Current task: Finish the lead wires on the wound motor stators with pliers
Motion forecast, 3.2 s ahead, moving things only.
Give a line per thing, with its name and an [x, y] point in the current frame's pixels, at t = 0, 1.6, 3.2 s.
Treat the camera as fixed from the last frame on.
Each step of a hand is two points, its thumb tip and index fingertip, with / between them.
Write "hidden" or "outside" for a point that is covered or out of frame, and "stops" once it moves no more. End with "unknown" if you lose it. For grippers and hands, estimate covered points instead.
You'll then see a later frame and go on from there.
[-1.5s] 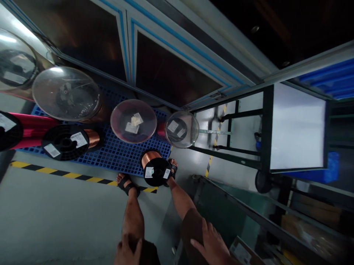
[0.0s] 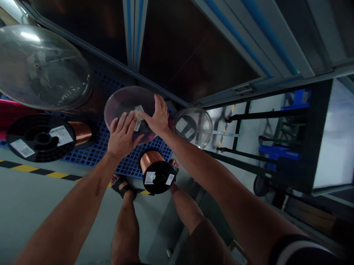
left hand: [142, 136]/[138, 117] [138, 183]/[132, 172] [141, 170]/[138, 160]
right hand: [139, 110]/[154, 95] [171, 222]/[172, 206] [169, 222]/[171, 206]

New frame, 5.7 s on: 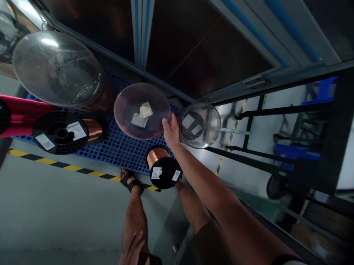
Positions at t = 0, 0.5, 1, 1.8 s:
right hand: [164, 117]/[167, 111] [162, 119]/[167, 112] [158, 115]/[170, 101] [144, 107]/[158, 92]

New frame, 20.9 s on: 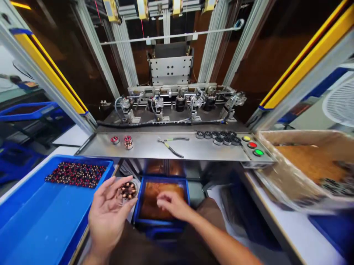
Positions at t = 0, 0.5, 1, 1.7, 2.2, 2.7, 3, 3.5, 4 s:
copper-wound motor stator: [128, 191] [144, 257] [154, 221] [154, 215] [152, 208] [159, 207] [151, 210] [154, 225] [158, 229]
left hand: [131, 196]/[111, 178] [148, 261]/[120, 244] [155, 227]/[133, 207] [151, 219]/[140, 191] unknown
right hand: [152, 202]/[156, 205] outside/[158, 262] [175, 263]/[166, 242] [161, 220]/[166, 218] [160, 233]/[167, 225] [162, 230]/[170, 229] [167, 241]/[172, 216] [165, 228]/[171, 230] [168, 232]/[174, 230]

